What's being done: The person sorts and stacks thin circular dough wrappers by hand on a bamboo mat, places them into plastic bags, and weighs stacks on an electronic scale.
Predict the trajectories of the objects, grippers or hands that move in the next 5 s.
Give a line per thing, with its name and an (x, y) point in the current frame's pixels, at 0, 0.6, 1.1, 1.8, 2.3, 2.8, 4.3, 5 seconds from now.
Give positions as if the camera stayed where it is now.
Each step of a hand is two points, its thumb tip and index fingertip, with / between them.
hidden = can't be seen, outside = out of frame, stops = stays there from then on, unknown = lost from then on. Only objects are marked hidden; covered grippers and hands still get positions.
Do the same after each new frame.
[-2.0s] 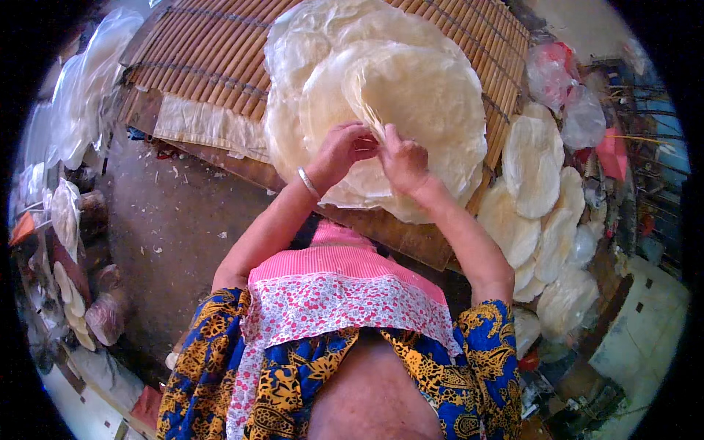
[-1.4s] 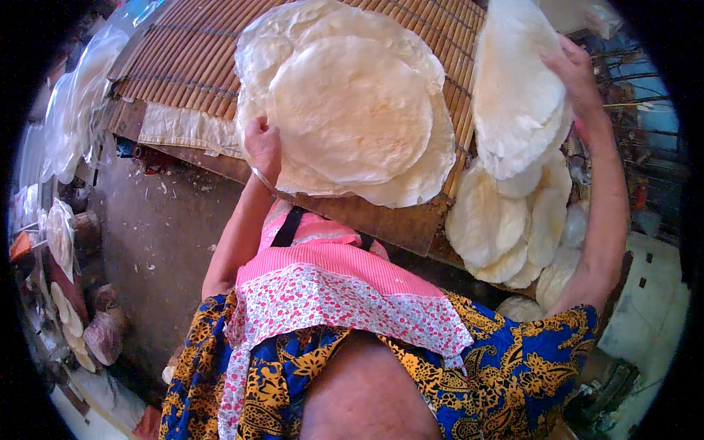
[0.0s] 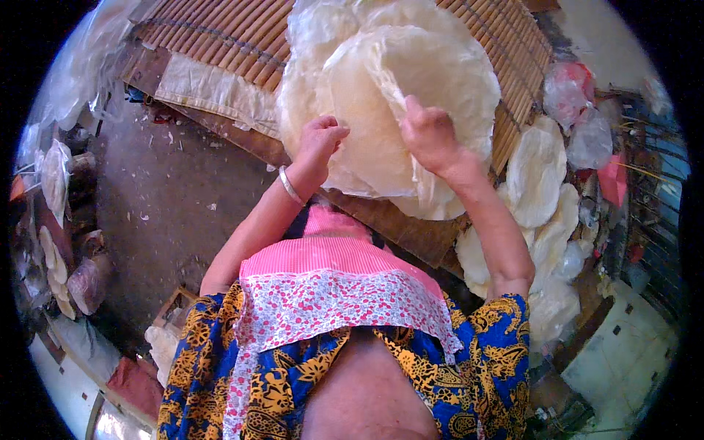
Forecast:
stack of round dough wrappers: (427, 99) (407, 114) (475, 72) (420, 100) (457, 103) (440, 143) (508, 194) (576, 182)
left hand: (346, 134)/(347, 129) (348, 99)/(347, 99) (333, 116)/(331, 118) (361, 112)/(361, 110) (396, 145)/(397, 165) (326, 127)/(333, 125) (446, 152)/(457, 138) (571, 139)/(573, 128)
right hand: (408, 121)/(409, 113) (421, 102)/(423, 97) (446, 93)/(444, 80) (369, 135)/(382, 114) (486, 78)/(482, 61) (502, 203)/(502, 178) (542, 219)/(545, 201) (586, 216)/(587, 208)

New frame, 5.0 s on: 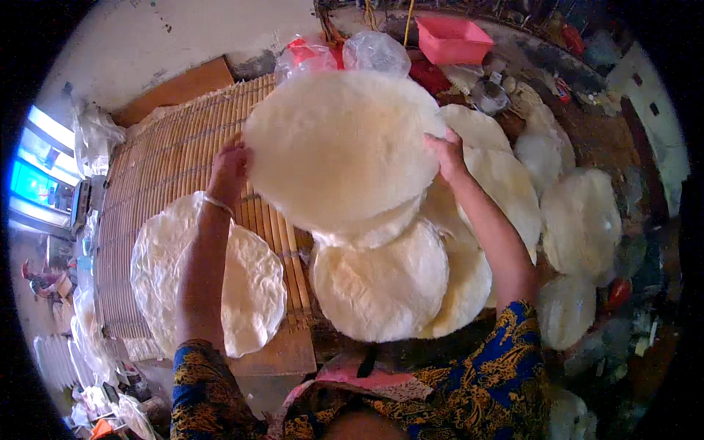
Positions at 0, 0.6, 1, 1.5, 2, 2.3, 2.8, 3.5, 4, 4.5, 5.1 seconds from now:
stack of round dough wrappers: (343, 148) (345, 140) (323, 150) (324, 147) (325, 146) (270, 184) stops
stack of round dough wrappers: (242, 288) (242, 288) (242, 288) (242, 288) (242, 288) (242, 288) (235, 290) (226, 291) (239, 264) (212, 223) (224, 308)
left hand: (247, 165)/(247, 148) (196, 345)/(192, 339) (205, 329)/(201, 323) (204, 335)/(200, 332) (201, 333)/(199, 332) (199, 330)/(197, 329) (190, 339)/(193, 333) (202, 338)/(202, 340) (185, 334)/(187, 334) (175, 353)/(182, 347) (180, 358)/(182, 342)
right hand: (418, 138)/(415, 127) (393, 163)/(398, 155) (354, 187)/(357, 173) (351, 169)/(352, 162) (345, 189)/(346, 173) (278, 257)/(266, 244) (229, 353)/(217, 333) (214, 329)/(217, 326) (223, 278)/(232, 274) (174, 287)/(182, 283) (206, 359)/(210, 357)

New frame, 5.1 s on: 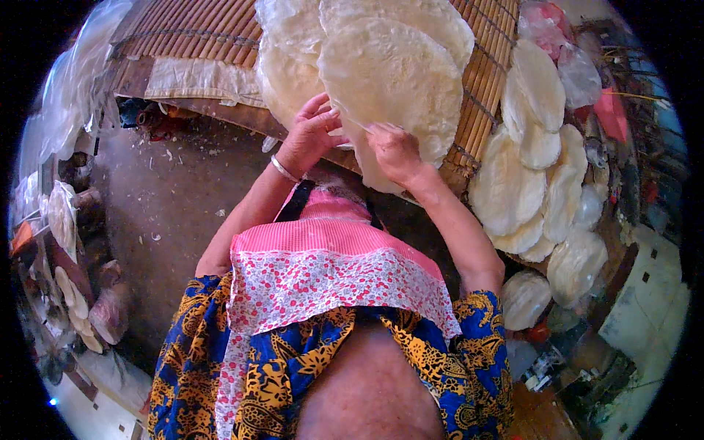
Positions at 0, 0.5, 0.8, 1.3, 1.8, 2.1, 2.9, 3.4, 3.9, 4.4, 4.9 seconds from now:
stack of round dough wrappers: (391, 99) (387, 95) (386, 93) (407, 97) (474, 103) (567, 129) (393, 82) (501, 15) (398, 14) (403, 12) outside
left hand: (333, 113)/(340, 95) (336, 115)/(342, 92) (338, 116)/(340, 97) (310, 109)/(310, 99) (299, 103)/(295, 102) (300, 101)/(296, 102) (343, 83)/(349, 79) (330, 37)/(328, 41) (342, 25)/(345, 15) (344, 29)/(348, 14) (366, 36)/(365, 30)
right hand: (372, 137)/(374, 138) (351, 132)/(362, 111) (338, 123)/(350, 116) (445, 85)/(444, 90) (542, 108)/(544, 113) (619, 117)/(617, 120) (387, 122)/(394, 117) (494, 10)/(490, 3) (382, 28)/(385, 27) (382, 22)/(387, 19) (379, 33)/(386, 19)

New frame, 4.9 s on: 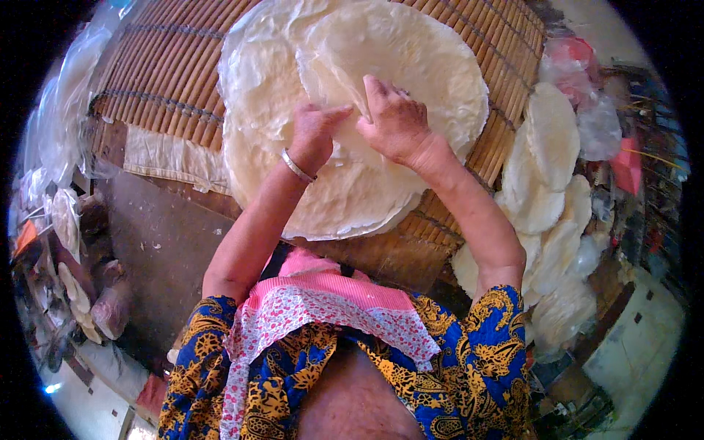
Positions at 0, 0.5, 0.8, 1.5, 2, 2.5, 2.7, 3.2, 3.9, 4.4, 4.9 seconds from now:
stack of round dough wrappers: (394, 82) (450, 109) (321, 172) (350, 192) (435, 219) (526, 223) (513, 241) (497, 245) (510, 276) stops
stack of round dough wrappers: hidden hidden hidden hidden hidden hidden hidden hidden (328, 82) (309, 68) (308, 64)
left hand: (349, 110)/(350, 98) (290, 149)/(303, 138) (289, 162)/(293, 151) (280, 164)/(285, 165) (297, 138)/(323, 145) (402, 121)/(413, 122) (438, 165)/(442, 161) (452, 196)/(453, 198) (311, 165)/(314, 145) (249, 122)/(245, 119) (261, 105)/(264, 106)
right hand: (363, 112)/(372, 92) (484, 100)/(477, 82) (356, 130)/(353, 116) (298, 175)/(307, 157) (345, 115)/(352, 101) (568, 218)/(577, 204) (503, 269)/(506, 261) (472, 272)/(466, 270) (425, 271)/(423, 268) (309, 149)/(309, 127) (292, 120)/(295, 95)

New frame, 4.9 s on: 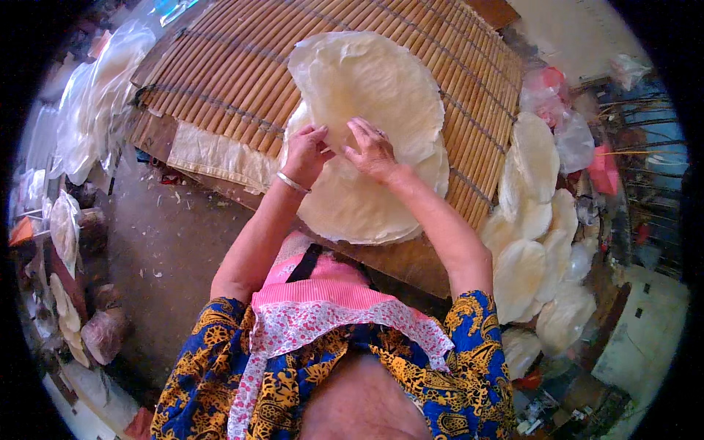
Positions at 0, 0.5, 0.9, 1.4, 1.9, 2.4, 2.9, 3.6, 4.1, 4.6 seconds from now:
stack of round dough wrappers: (368, 99) (374, 100) (441, 79) (348, 108) (353, 104) (360, 105) (366, 96) (449, 85) (351, 121) (468, 94)
left hand: (327, 127)/(329, 128) (323, 150)/(325, 149) (281, 131)/(301, 125) (285, 124)/(297, 120) (286, 115)/(292, 114) (287, 83)/(293, 86) (320, 94)/(324, 87) (309, 145)/(307, 134) (348, 157)/(342, 143) (284, 190)/(283, 184)
right hand: (349, 145)/(354, 123) (425, 112)/(423, 115) (415, 69)/(412, 71) (305, 137)/(315, 123) (332, 122)/(338, 117) (354, 117)/(356, 120) (332, 98)/(336, 102) (477, 71)/(475, 75) (315, 131)/(328, 132) (478, 74)/(476, 78)

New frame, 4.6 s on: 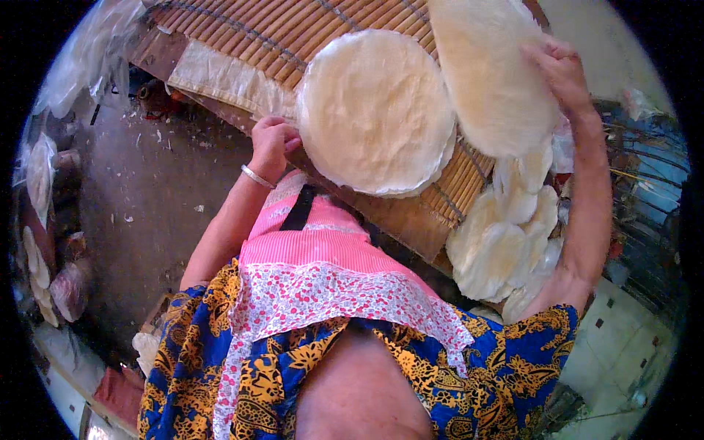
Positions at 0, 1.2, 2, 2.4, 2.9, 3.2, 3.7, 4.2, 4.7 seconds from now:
stack of round dough wrappers: (493, 68) (384, 109) (386, 108) (384, 109) (394, 109) (401, 110) (469, 111) (397, 117) (399, 117)
left hand: (288, 126)/(287, 120) (333, 127)/(335, 121) (340, 124)/(343, 118) (337, 114)/(354, 107) (346, 121)/(352, 113) (372, 127)/(374, 123) (353, 137)/(350, 133) (360, 142)/(359, 139) (357, 147)/(359, 141)
right hand: (515, 51)/(512, 54) (339, 151)/(342, 143) (360, 136)/(365, 117) (373, 142)/(374, 136) (371, 141)/(376, 127) (379, 146)/(390, 124) (499, 120)/(494, 104) (374, 149)/(373, 144) (381, 151)/(384, 150)

